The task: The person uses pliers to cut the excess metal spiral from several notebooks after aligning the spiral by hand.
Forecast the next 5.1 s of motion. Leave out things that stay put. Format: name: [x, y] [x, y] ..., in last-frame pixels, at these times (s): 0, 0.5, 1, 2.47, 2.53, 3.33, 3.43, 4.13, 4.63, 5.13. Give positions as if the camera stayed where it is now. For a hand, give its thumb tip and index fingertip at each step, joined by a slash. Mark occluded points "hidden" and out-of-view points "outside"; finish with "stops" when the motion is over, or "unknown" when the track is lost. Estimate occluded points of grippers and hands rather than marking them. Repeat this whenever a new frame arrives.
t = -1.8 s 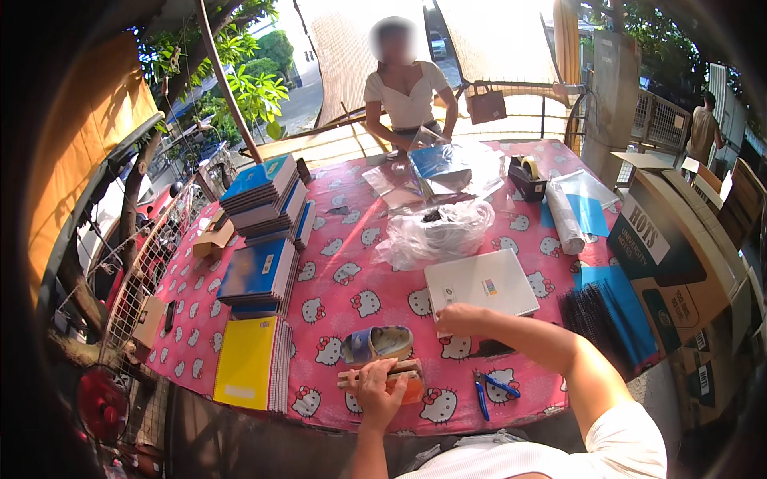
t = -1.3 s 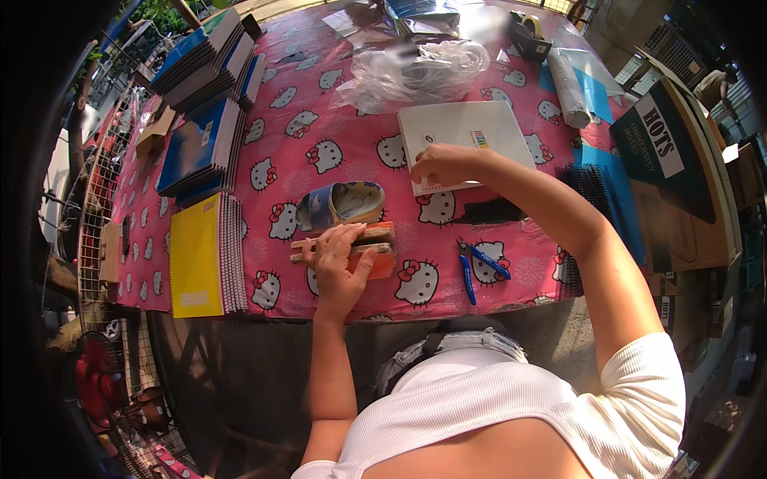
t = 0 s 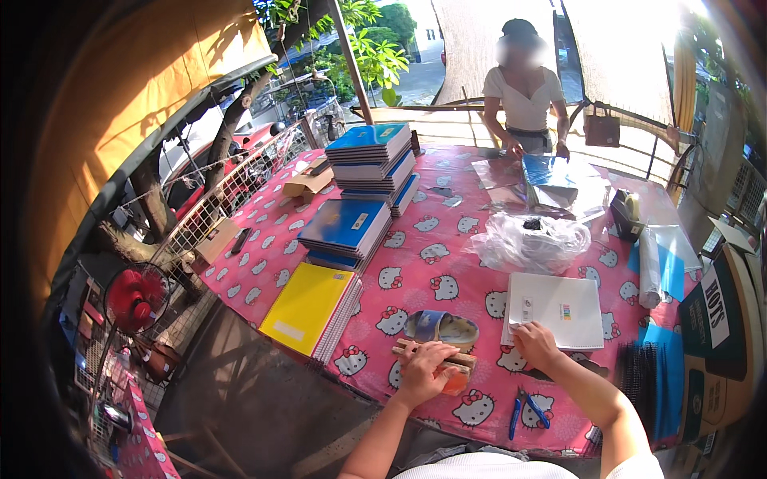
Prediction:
white notebook: [555, 310] [554, 311] [579, 336] [442, 385] [443, 380] [450, 352] [434, 341] [440, 361] [425, 347] [422, 365]
black spiral coil: hidden hidden hidden hidden hidden hidden hidden [632, 360] [513, 381] [485, 411]
left hand: [456, 368]/[456, 350] [460, 369]/[458, 349] [516, 360]/[517, 335] [402, 384]/[397, 370] [399, 378]/[393, 364] [396, 341]/[377, 312] [400, 339]/[360, 297] [464, 360]/[469, 353] [473, 367]/[472, 358] [448, 408]/[452, 396]
right hand: [516, 337]/[516, 332] [526, 328]/[524, 325] [539, 375]/[529, 368] [471, 411]/[482, 407] [473, 408]/[484, 406] [474, 374]/[482, 364] [474, 375]/[482, 363] [620, 362]/[626, 359] [508, 383]/[511, 367] [480, 411]/[474, 399]

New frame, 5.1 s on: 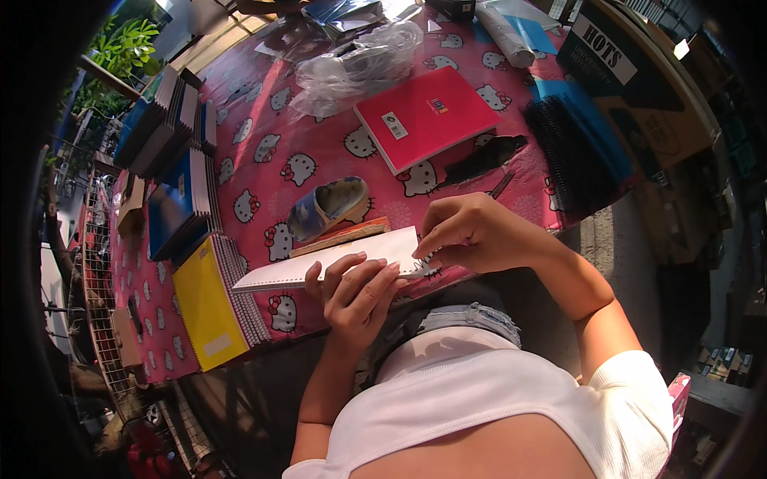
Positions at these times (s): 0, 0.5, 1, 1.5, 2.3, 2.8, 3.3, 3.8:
white notebook: [333, 262] [308, 253] [308, 247] [307, 251] [304, 255] [314, 253] [328, 238] [325, 251]
blue slipper: [328, 206] [328, 206] [328, 206] [328, 206] [331, 200] [424, 164] [379, 172] [363, 174]
black spiral coil: [441, 254] [434, 227] [427, 215] [441, 205] [421, 217] [414, 206] [440, 203] [434, 207]
left hand: [401, 280]/[393, 266] [392, 237]/[379, 224] [384, 230]/[371, 221] [386, 229]/[373, 222] [385, 235]/[367, 220] [382, 226]/[358, 224] [357, 234]/[328, 217] [321, 249]/[294, 238]
right hand: [436, 258]/[418, 252] [429, 238]/[420, 226] [414, 224]/[409, 202] [399, 228]/[404, 205] [357, 191]/[356, 175] [410, 184]/[384, 162] [408, 184]/[382, 161] [382, 205]/[342, 182]

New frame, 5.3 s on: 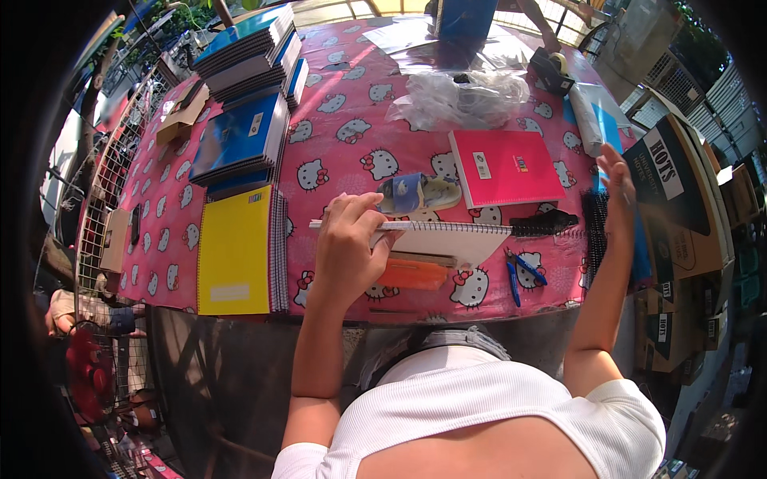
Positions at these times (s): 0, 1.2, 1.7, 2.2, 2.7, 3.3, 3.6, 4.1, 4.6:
white notebook: [419, 241] [426, 251] [426, 251] [424, 249] [415, 241] [413, 237] [410, 243] [471, 246] [492, 250]
blue slipper: [418, 193] [414, 191] [482, 175] [436, 188] [385, 189] [391, 193] stops
blue-handled pliers: [519, 272] [519, 272] [519, 272] [519, 272] [519, 272] [519, 272] [518, 275] [489, 307] [495, 296]
black spiral coil: [497, 230] [477, 244] [478, 238] [469, 237] [437, 228] [422, 220] [421, 226] [485, 220] [507, 227]
left hand: [395, 232]/[387, 219] [408, 252]/[406, 245] [403, 245]/[388, 229] [380, 240]/[359, 214] [353, 227]/[325, 202] [333, 222]/[326, 203] [331, 216]/[330, 205] [429, 219]/[421, 204] [450, 231]/[455, 217]
right hand: [601, 164]/[593, 143] [439, 211]/[437, 189] [454, 222]/[438, 196] [429, 216]/[409, 190] [412, 210]/[393, 187] [436, 204]/[432, 168] [505, 282]/[521, 258] [478, 321]/[503, 284] [475, 309]/[502, 269]

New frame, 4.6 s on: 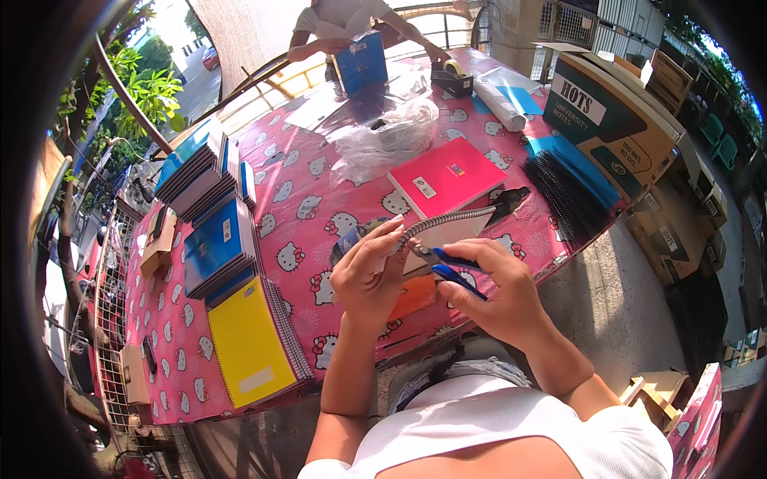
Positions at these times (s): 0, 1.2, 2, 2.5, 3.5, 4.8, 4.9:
white notebook: [437, 239] [229, 354] [257, 344] [247, 342] stops
blue-handled pliers: [449, 267] [486, 258] stops
black spiral coil: [446, 219] [270, 334] [290, 330] [286, 328] [276, 325] stops
left hand: [402, 243]/[398, 230] [240, 269]/[237, 271] [253, 277]/[251, 284] [139, 345]/[155, 276] [446, 472]/[646, 254] [433, 287]/[411, 265] [433, 287]/[411, 265]
right hand: [446, 289]/[451, 248] [486, 264]/[494, 246] [490, 268]/[499, 248] [489, 247]/[499, 223] [476, 217]/[474, 198] [434, 233]/[419, 228] [434, 232]/[420, 228]

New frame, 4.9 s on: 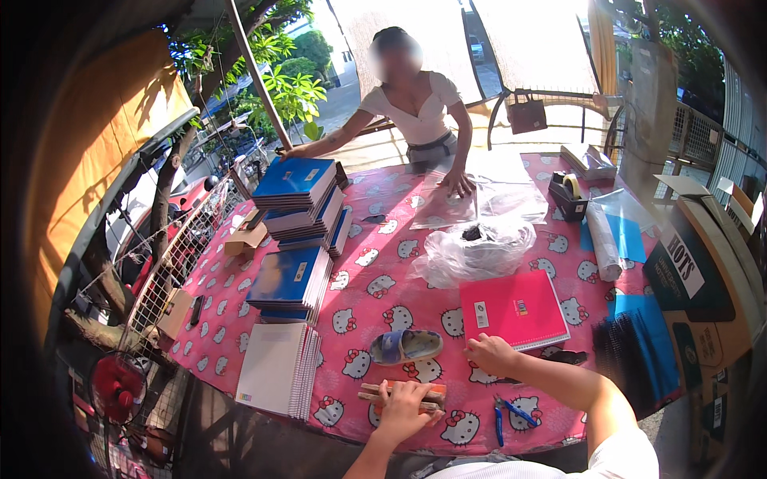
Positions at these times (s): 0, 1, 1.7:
pink notebook: [514, 311] [455, 322] [426, 320]
left hand: [440, 412]/[433, 385] [414, 344]/[406, 335] [358, 350]/[355, 333]
right hand: [478, 361]/[468, 350] [523, 306]/[526, 249] [487, 305]/[504, 289]

